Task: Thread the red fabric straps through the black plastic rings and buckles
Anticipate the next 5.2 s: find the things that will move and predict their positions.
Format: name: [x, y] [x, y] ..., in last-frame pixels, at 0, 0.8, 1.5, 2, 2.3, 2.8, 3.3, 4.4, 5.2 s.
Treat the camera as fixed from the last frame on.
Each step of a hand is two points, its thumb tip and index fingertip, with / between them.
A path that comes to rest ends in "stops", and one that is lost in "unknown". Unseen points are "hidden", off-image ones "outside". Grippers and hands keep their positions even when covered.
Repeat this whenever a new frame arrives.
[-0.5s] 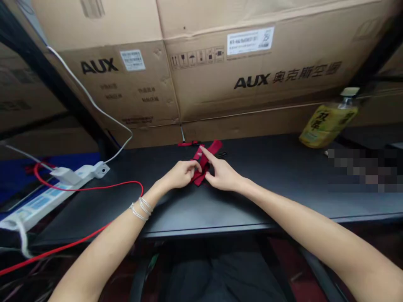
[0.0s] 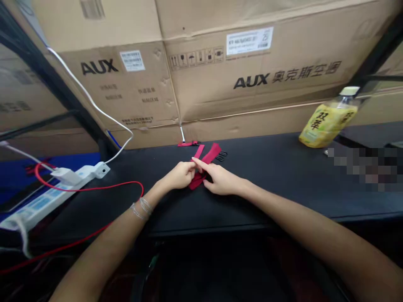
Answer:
red fabric strap with black ring: [208, 159] [207, 163] [208, 160] [209, 158] [209, 157] [213, 155] [208, 173] [216, 187] [213, 184]
left hand: [191, 174]/[201, 174] [190, 175]/[201, 176] [191, 175]/[202, 177] [191, 175]/[202, 178] [191, 175]/[202, 178] [191, 176]/[202, 178] [191, 176]/[202, 179] [203, 165]/[202, 166] [202, 167]/[199, 166]
right hand: [206, 180]/[193, 158] [203, 176]/[194, 159] [203, 173]/[195, 161] [204, 173]/[195, 164] [205, 172]/[196, 164] [209, 168]/[200, 159] [207, 167]/[197, 159] [204, 169]/[199, 146] [203, 165]/[198, 161]

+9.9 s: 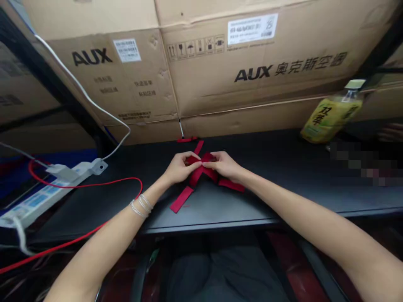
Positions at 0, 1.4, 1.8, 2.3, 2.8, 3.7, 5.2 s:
red fabric strap with black ring: [190, 185] [186, 179] [188, 178] [190, 172] [193, 171] [190, 175] [191, 182]
red fabric strap with black ring: [218, 180] [211, 183] [211, 181] [210, 180] [211, 185] [211, 181] [217, 183]
left hand: [203, 164]/[201, 162] [203, 162]/[200, 160] [203, 162]/[199, 160] [202, 160]/[199, 159] [201, 161]/[201, 160] [199, 158]/[197, 155] [205, 166]/[203, 163]
right hand: [202, 164]/[203, 166] [201, 159]/[206, 163] [202, 160]/[208, 155] [201, 161]/[200, 162] [200, 164]/[200, 166] [203, 161]/[203, 163] [204, 164]/[205, 166]

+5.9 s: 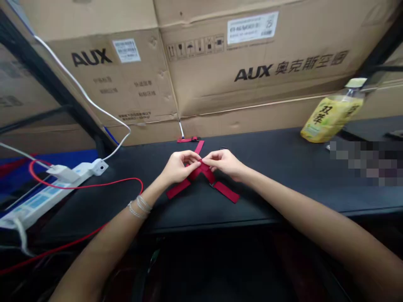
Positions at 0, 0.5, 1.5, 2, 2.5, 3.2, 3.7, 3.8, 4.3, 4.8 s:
red fabric strap with black ring: [190, 180] [192, 183] [196, 182] [193, 180] [194, 183] [194, 184] [192, 182] [193, 182] [194, 189] [193, 188]
red fabric strap with black ring: [214, 183] [218, 179] [218, 175] [218, 177] [218, 178] stops
right hand: [202, 162]/[203, 166] [204, 161]/[201, 164] [205, 160]/[203, 162] [205, 159]/[203, 161] [204, 161]/[203, 162] [202, 163]/[200, 164] [203, 164]/[200, 161] [203, 164]/[200, 161] [200, 166]/[200, 161] [203, 170]/[201, 166]

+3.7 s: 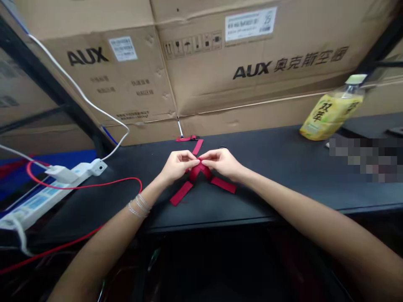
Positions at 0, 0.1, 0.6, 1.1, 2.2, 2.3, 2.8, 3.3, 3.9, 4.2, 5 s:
right hand: [201, 163]/[198, 160] [202, 163]/[199, 160] [199, 165]/[199, 160] [202, 169]/[199, 164] [203, 163]/[200, 160] [203, 163]/[200, 160] [199, 165]/[200, 167] [200, 165]/[202, 166] [199, 166]/[202, 169] stops

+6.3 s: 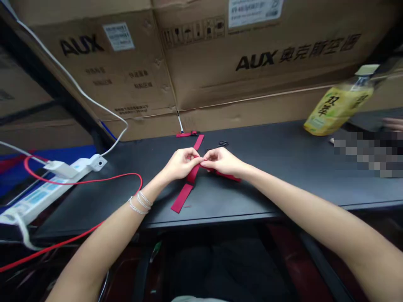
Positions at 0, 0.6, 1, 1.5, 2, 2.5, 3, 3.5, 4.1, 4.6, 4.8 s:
red fabric strap with black ring: [189, 183] [192, 181] [191, 179] [189, 174] [188, 173] [189, 175] [189, 177] [190, 178] [189, 180] stops
left hand: [205, 160]/[200, 162] [203, 165]/[204, 157] [204, 163]/[205, 156] [204, 156]/[195, 155] [202, 155]/[197, 156] [203, 156]/[200, 149] [203, 157]/[199, 156] [202, 158]/[199, 158] stops

